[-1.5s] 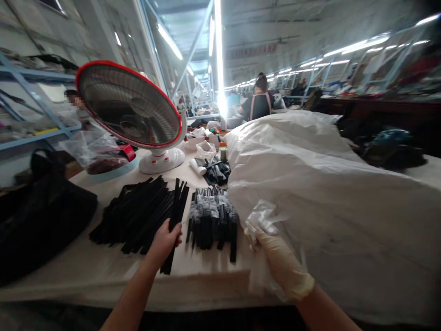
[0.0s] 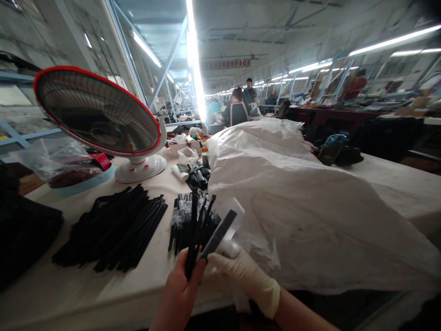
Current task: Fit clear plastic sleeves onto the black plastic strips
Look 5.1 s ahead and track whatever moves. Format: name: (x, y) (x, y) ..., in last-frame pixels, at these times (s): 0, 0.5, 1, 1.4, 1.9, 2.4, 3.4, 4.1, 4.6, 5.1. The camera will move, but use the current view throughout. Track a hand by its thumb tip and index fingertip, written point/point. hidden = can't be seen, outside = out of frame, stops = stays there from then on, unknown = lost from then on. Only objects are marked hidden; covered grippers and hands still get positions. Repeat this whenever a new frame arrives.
bunch of clear plastic sleeves: (229, 246) (233, 239) (228, 249) (232, 243) (246, 234) (247, 231) (236, 236) (235, 241) (249, 222) (254, 218)
bunch of black plastic strips: (195, 244) (194, 242) (201, 238) (206, 234) (189, 248) (195, 263) (198, 242) (203, 232) (207, 226) (208, 256)
left hand: (203, 258)/(200, 253) (202, 258)/(198, 265) unknown
right hand: (213, 241)/(210, 243) (223, 224)/(214, 228) (233, 217)/(224, 220) (233, 212)/(227, 223) (235, 214)/(237, 224) (235, 215)/(239, 225) (218, 231)/(212, 236) (235, 212)/(228, 217) (232, 219)/(236, 231) (243, 206)/(243, 219)

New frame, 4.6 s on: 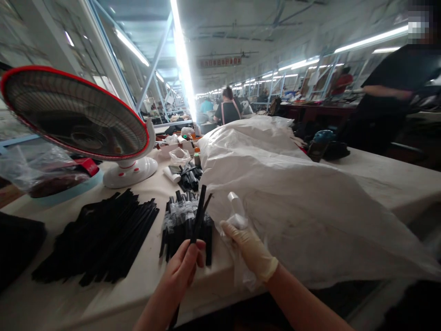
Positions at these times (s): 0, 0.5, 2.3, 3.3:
bunch of clear plastic sleeves: (238, 225) (243, 221) (235, 251) (225, 248)
bunch of black plastic strips: (196, 232) (197, 263) (177, 207) (213, 231)
left hand: (195, 242)/(203, 246) (199, 276)/(197, 278) (189, 204)/(187, 207) (223, 242)/(218, 247)
right hand: (221, 224)/(226, 235) (232, 209)/(232, 222) (233, 214)/(226, 218) (203, 258)/(203, 252)

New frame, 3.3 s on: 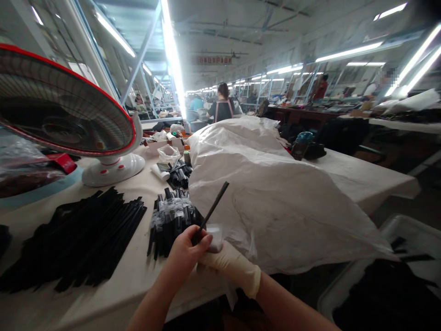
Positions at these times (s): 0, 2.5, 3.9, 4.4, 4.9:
bunch of clear plastic sleeves: (214, 241) (278, 206) (253, 211) (239, 226) (229, 235)
bunch of black plastic strips: (203, 225) hidden (221, 245) (220, 231) (196, 245)
right hand: (193, 251)/(193, 246) (265, 204)/(266, 217) (237, 223)/(231, 227) (228, 223)/(223, 229) unknown

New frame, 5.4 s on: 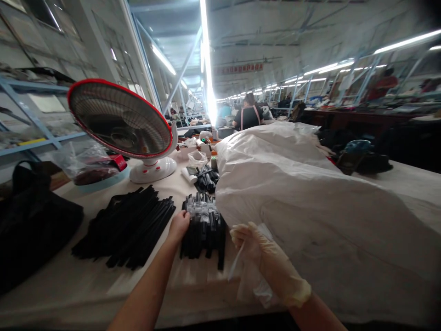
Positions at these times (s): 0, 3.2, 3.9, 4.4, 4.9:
bunch of clear plastic sleeves: (249, 257) (243, 264) (248, 253) (255, 240) (266, 229)
bunch of black plastic strips: hidden (220, 254) (178, 214) (215, 235) (215, 258)
left hand: (195, 211)/(192, 210) (217, 274)/(215, 283) (189, 220)/(190, 224) (225, 249)/(223, 254) (196, 280)/(198, 269)
right hand: (251, 225)/(239, 229) (237, 240)/(226, 243) (246, 220)/(236, 221) (234, 243)/(234, 250) (257, 217)/(258, 232)

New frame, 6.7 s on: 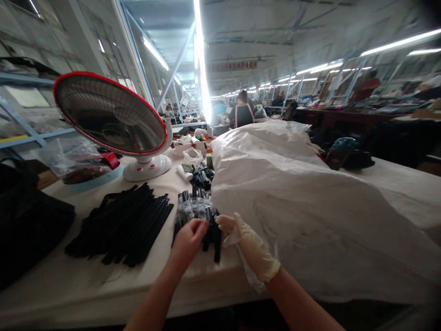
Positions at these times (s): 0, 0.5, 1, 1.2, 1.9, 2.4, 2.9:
bunch of clear plastic sleeves: (241, 246) (245, 258) (213, 257) (215, 246) (194, 187) (170, 166) (167, 149)
black plastic strip: hidden hidden hidden hidden (159, 222) (148, 178) (128, 177)
left hand: (208, 225)/(208, 228) (234, 260)/(236, 270) (219, 267)/(216, 277) (200, 265)/(200, 260) (152, 224)/(154, 228) (161, 170)/(161, 178) (118, 174)/(132, 187)
right hand: (237, 213)/(220, 219) (242, 222)/(222, 227) (217, 251)/(205, 257) (206, 258)/(207, 271) (195, 185)/(196, 193) (161, 167)/(165, 178) (162, 144)/(166, 158)

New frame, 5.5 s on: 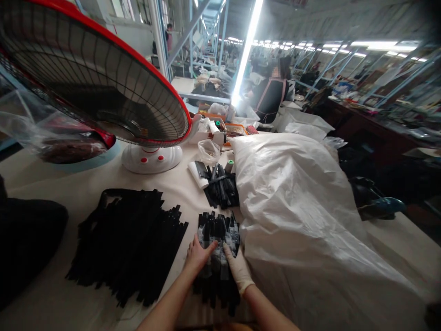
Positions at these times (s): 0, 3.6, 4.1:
pile of sleeved black strips: (218, 257) outside hidden
black bag: (26, 246) outside outside
left hand: (214, 242)/(196, 235) outside outside

